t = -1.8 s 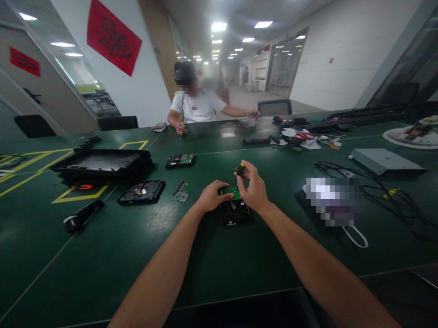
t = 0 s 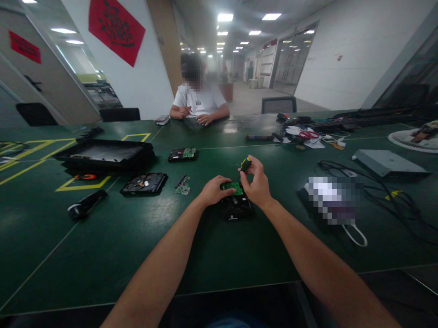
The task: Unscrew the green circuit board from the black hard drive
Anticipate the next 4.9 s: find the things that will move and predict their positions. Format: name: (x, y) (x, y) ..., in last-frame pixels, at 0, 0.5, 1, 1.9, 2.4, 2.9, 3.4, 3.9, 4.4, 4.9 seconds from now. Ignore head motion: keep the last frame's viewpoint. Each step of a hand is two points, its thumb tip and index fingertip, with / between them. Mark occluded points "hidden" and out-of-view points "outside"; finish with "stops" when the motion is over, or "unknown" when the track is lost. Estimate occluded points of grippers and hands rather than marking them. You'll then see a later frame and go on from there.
yellow and black screwdriver: (243, 169) (245, 170) (265, 168) (261, 177) (244, 164) (246, 165) (246, 164) (246, 165) (254, 171) (254, 171)
left hand: (235, 191)/(232, 182) (235, 190)/(232, 182) (225, 177)/(223, 175) (211, 187)/(214, 192) (210, 187)/(213, 193) (211, 188)/(214, 194) (212, 187)/(216, 187) (210, 189)/(216, 188) (213, 188)/(216, 188) (212, 186)/(215, 189)
right hand: (242, 173)/(250, 155) (242, 173)/(250, 156) (260, 169)/(266, 152) (253, 161)/(251, 173) (237, 164)/(238, 164) (238, 164)/(240, 165) (238, 162)/(240, 164) (239, 163)/(239, 165) (241, 163)/(241, 164) (242, 164)/(242, 161)

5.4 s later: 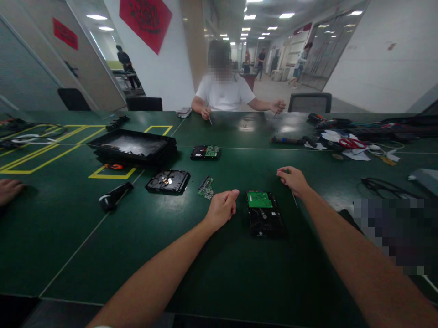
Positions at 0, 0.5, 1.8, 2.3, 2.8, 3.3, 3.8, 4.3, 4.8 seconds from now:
yellow and black screwdriver: (291, 187) (302, 213) (303, 220) (302, 220) (299, 217) (294, 216) (298, 219) (279, 200) (280, 203)
left hand: (238, 190)/(234, 209) (227, 193)/(231, 197) (230, 199)/(228, 200) (243, 215)/(244, 191) (246, 226)/(243, 188) (247, 231)/(244, 186) (249, 229)/(245, 187) (253, 235)/(245, 196) (248, 237)/(250, 193)
right hand: (277, 174)/(278, 172) (283, 191)/(284, 193) (279, 202)/(280, 202) (281, 205)/(276, 202) (278, 203)/(272, 200) (270, 201)/(270, 199) (273, 208)/(273, 205) (264, 200)/(263, 200) (266, 200)/(266, 202)

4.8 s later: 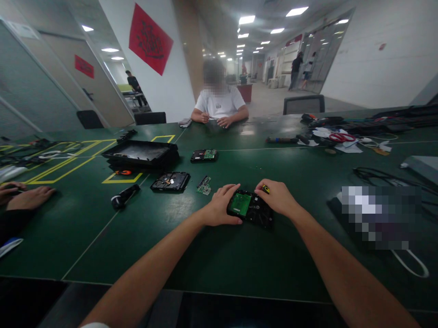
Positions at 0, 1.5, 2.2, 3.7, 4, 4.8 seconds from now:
black hard drive with green circuit board: (250, 208) (245, 199) (245, 198) (254, 199) stops
yellow and black screwdriver: (269, 192) (262, 199) (264, 199) (282, 195) (282, 199) (293, 205)
left hand: (241, 224)/(241, 185) (245, 215)/(242, 188) (237, 195)/(237, 186) (246, 217)/(243, 185) (247, 213)/(242, 185) (244, 199)/(239, 190)
right hand: (256, 190)/(257, 192) (252, 197)/(251, 199) (253, 195)/(249, 196) (271, 193)/(273, 192) (267, 202)/(272, 197) (272, 193)/(271, 186)

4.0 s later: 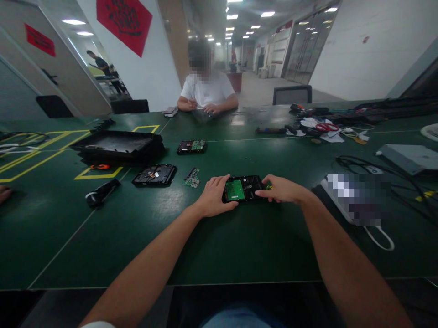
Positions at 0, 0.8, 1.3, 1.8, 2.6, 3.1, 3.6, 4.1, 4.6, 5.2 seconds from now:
yellow and black screwdriver: (272, 188) (282, 193) (280, 195) (275, 194) (274, 191) (272, 192) (274, 188) (272, 161) (272, 167) (263, 171)
left hand: (237, 203)/(232, 175) (234, 189)/(229, 180) (232, 194)/(235, 179) (241, 208)/(239, 180) (251, 204)/(247, 184) stops
right hand: (257, 191)/(262, 186) (262, 182)/(261, 175) (258, 180)/(256, 181) (253, 180)/(251, 181) (250, 184)/(255, 182) (247, 185)/(255, 183) (266, 171)/(265, 169) (266, 162)/(272, 148) (270, 169)/(278, 150) (258, 176)/(268, 157)

